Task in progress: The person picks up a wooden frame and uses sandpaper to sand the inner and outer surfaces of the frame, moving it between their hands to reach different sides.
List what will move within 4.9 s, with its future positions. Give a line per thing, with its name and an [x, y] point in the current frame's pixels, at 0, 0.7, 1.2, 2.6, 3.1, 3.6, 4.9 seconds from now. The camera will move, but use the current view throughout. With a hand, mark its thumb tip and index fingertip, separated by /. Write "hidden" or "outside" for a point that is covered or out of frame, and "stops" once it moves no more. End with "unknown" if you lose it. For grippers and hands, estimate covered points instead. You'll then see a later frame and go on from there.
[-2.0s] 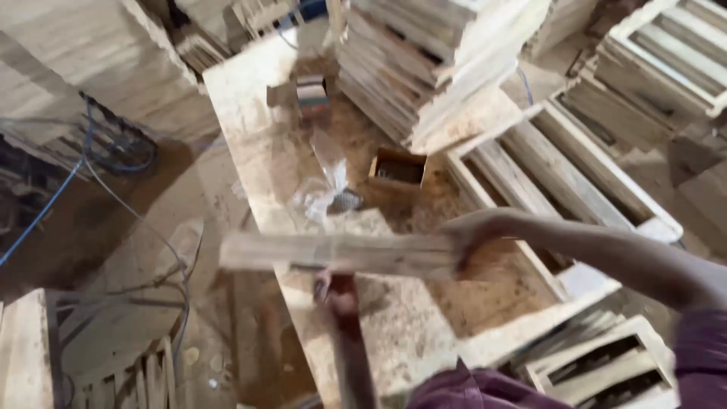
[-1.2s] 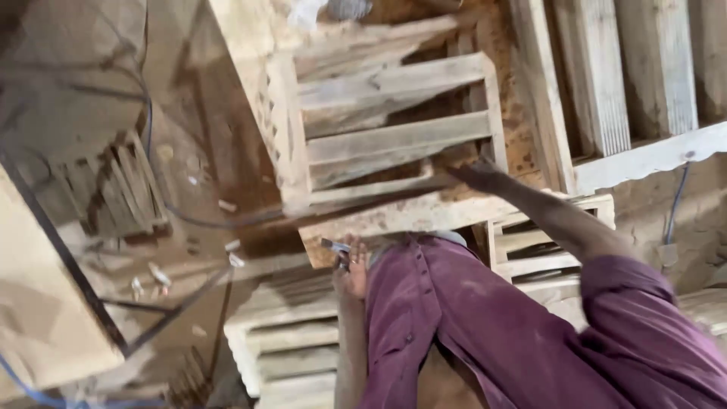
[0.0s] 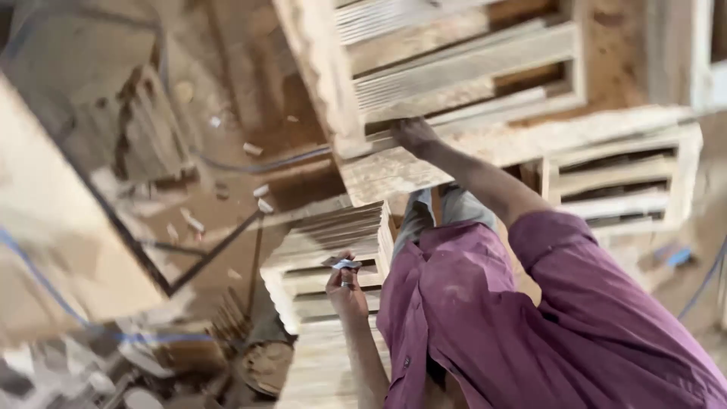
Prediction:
slatted wooden frame: [449, 45] [447, 29] [413, 33] hidden [371, 5] stops
slatted wooden frame: hidden hidden hidden [505, 123] [518, 147] [459, 244] [558, 225]
small piece of sandpaper: [344, 264] [371, 202] [404, 194] hidden hidden [442, 202] [589, 213]
left hand: [342, 268]/[344, 258] [374, 210]/[372, 196] [410, 197]/[407, 188] [375, 158]/[379, 154] [398, 158]/[404, 152] [443, 205]/[447, 203] [594, 210]/[589, 214]
right hand: [397, 135]/[391, 123] [377, 132]/[375, 128] [412, 99]/[418, 105] [450, 107]/[465, 111] [489, 203]/[494, 197] [469, 272]/[464, 261] [482, 342]/[488, 310]

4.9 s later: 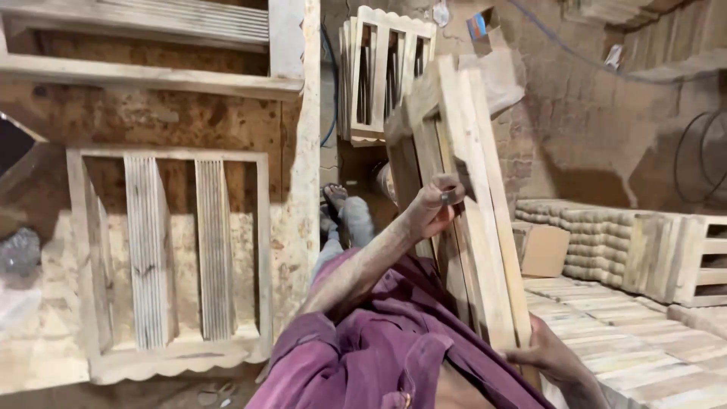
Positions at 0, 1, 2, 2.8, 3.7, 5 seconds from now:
slatted wooden frame: [460, 210] [191, 53] [212, 133] [173, 151] [197, 149] [189, 156]
small piece of sandpaper: [452, 195] outside [311, 260] [320, 22] [311, 31] hidden
left hand: [451, 192]/[454, 195] [13, 167]/[50, 175] [317, 262]/[317, 258] [256, 137]/[261, 126] [206, 132]/[223, 150] [215, 149]/[226, 158]
right hand: [502, 353]/[494, 313] [321, 14]/outside [304, 120]/[283, 122] [339, 33]/[322, 22] [328, 27]/[312, 37] outside

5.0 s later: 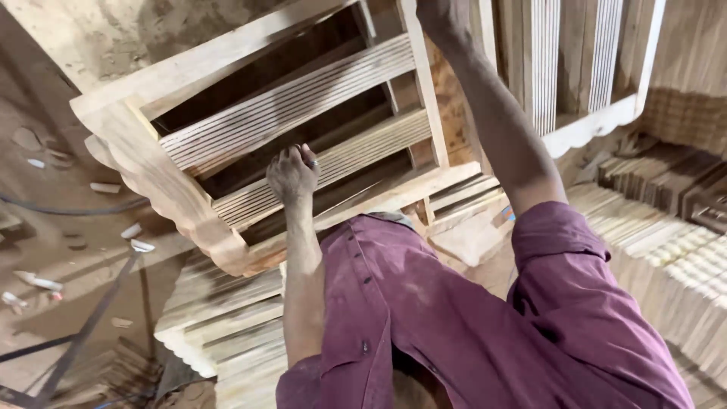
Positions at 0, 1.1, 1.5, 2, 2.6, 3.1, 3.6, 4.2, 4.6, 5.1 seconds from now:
slatted wooden frame: [278, 131] [301, 128] [275, 138] [268, 137] [268, 130] [272, 130] [308, 159] [317, 151] [320, 152] [312, 134]
small piece of sandpaper: hidden [168, 89] [145, 83] [129, 84] [158, 80] [203, 90] [275, 225] [254, 228] [252, 233] [260, 232]
left hand: [303, 144]/[300, 156] [281, 154]/[293, 146] [222, 167]/[177, 166] [223, 166]/[175, 166] [230, 167]/[182, 165] [218, 169]/[176, 168] [242, 251]/[230, 243] [248, 264]/[264, 230] [244, 257]/[261, 222] [279, 267]/[288, 251]
right hand: [425, 3]/[425, 3] [183, 89]/[166, 87] [168, 94]/[149, 92] [149, 92]/[129, 91] [163, 67]/[154, 77] [203, 93]/[201, 93] [280, 226]/[271, 220] [273, 237]/[258, 234] [262, 234]/[250, 232] [266, 228]/[254, 230]

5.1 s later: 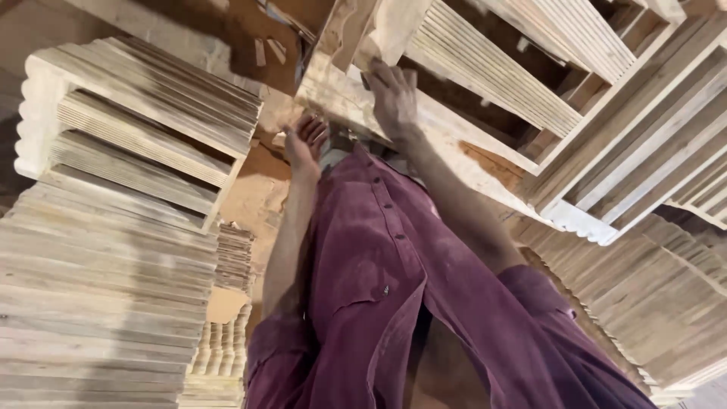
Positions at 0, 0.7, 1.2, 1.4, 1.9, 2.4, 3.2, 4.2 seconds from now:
slatted wooden frame: [505, 57] [505, 57] [505, 57] [505, 57] [505, 57] [521, 48] [543, 56] outside
small piece of sandpaper: [367, 77] [403, 43] [429, 18] [440, 8] [429, 33] [495, 170] [514, 196] [548, 147]
left hand: [291, 125]/[313, 121] [301, 141]/[302, 150] [295, 151]/[297, 155] [294, 157]/[296, 162] [307, 137]/[309, 135] [472, 132]/[470, 108] [499, 136]/[500, 122] outside
right hand: [378, 79]/[365, 69] [464, 15]/[458, 6] unknown

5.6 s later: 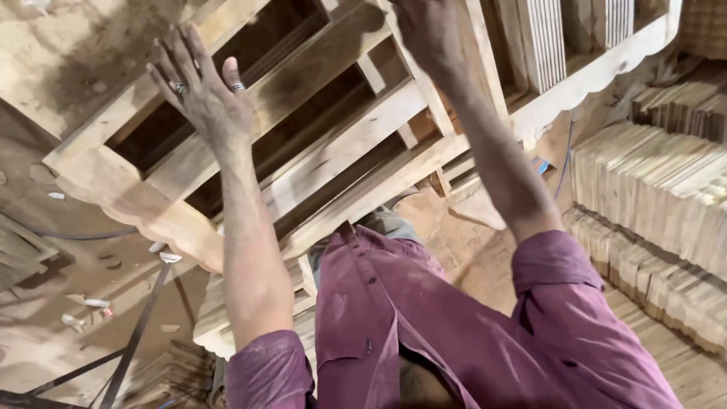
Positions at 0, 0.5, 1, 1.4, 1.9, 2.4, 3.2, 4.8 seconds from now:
slatted wooden frame: [267, 131] [262, 133] [265, 118] [271, 112] [272, 115] [267, 125] [252, 120] [266, 119]
small piece of sandpaper: hidden [403, 40] [394, 22] [438, 78] [432, 99] [426, 91] [430, 82] hidden
left hand: [232, 56]/[188, 23] [230, 51]/[185, 16] [230, 49]/[185, 10] [223, 45]/[171, 5] [223, 40]/[174, 6] [222, 46]/[181, 15] stops
right hand: [402, 12]/[395, 3] [402, 39]/[396, 33] [399, 32]/[394, 28] [442, 77]/[435, 69] [426, 104]/[429, 95] [438, 98]/[426, 93] [427, 96]/[423, 84] [487, 109]/[484, 104]

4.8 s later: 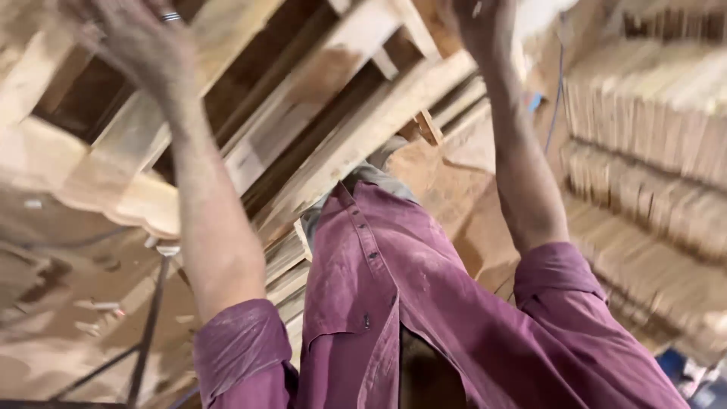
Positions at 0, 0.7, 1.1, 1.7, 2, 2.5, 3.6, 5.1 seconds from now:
slatted wooden frame: [222, 80] [239, 88] [225, 90] [231, 88] [278, 70] [276, 69] [282, 73] [272, 69]
small piece of sandpaper: hidden [461, 53] [464, 51] [354, 46] [261, 71] [263, 29] [253, 53] [109, 85]
left hand: outside outside [135, 11]/outside [187, 197]/[159, 204] [212, 186]/[194, 195] [214, 183]/[204, 193] [218, 182]/[203, 191] [228, 173]/[208, 187]
right hand: [459, 16]/[455, 11] [458, 62]/[450, 56] [465, 65]/[449, 65] [364, 48]/[355, 41] [273, 68]/[259, 63] [270, 35]/[256, 26] [258, 59]/[240, 50] [117, 80]/[114, 86]

